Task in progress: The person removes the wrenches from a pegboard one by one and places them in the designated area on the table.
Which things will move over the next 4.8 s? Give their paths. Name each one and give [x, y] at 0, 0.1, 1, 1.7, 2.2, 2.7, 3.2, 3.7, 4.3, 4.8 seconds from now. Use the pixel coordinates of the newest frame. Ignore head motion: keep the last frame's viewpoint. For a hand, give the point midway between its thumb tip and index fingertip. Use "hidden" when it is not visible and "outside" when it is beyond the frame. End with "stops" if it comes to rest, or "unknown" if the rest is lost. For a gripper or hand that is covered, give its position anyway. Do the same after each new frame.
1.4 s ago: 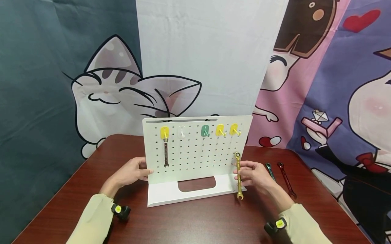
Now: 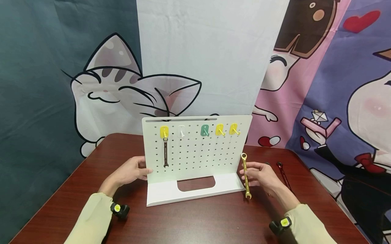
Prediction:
gold combination wrench: [246, 176] [247, 176] [255, 177] [258, 177] [260, 177] [260, 178] [260, 178] [260, 178] [259, 179] [257, 180]
right hand: [243, 170] [244, 170] [252, 170] [256, 172] [258, 172] [259, 173] [259, 173] [260, 174] [260, 174] [264, 172]

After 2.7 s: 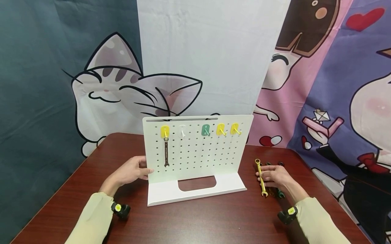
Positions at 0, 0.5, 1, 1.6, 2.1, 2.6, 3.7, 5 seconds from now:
right hand: [260, 173] [260, 173] [261, 174] [261, 174] [265, 172] [254, 164] [239, 163] [223, 159]

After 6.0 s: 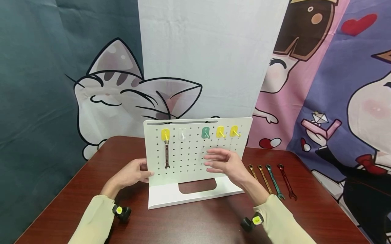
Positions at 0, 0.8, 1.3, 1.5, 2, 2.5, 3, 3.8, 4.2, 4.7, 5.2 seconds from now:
right hand: [207, 158] [201, 158] [198, 157] [197, 157] [194, 156] [192, 157] [190, 156] [183, 155] [178, 154] [171, 155] [166, 156]

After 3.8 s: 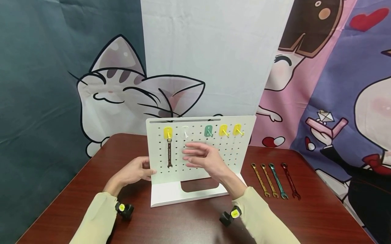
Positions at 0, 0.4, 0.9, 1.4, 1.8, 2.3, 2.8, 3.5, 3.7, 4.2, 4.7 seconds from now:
silver combination wrench: [169, 153] [169, 153] [169, 153] [169, 153] [169, 154] [170, 157] [170, 159] [170, 160] [170, 161] [172, 158] [180, 160]
right hand: [186, 153] [181, 153] [174, 153] [169, 154] [164, 155] [164, 156] [164, 157] [165, 156] [165, 155] [167, 154] [175, 155]

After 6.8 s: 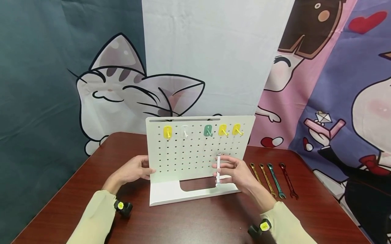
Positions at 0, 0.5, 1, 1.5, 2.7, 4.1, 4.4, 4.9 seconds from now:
silver combination wrench: [218, 170] [225, 171] [231, 172] [235, 172] [248, 173] [251, 179] [251, 179] [245, 180]
right hand: [215, 165] [223, 166] [228, 168] [233, 168] [247, 169] [250, 177] stops

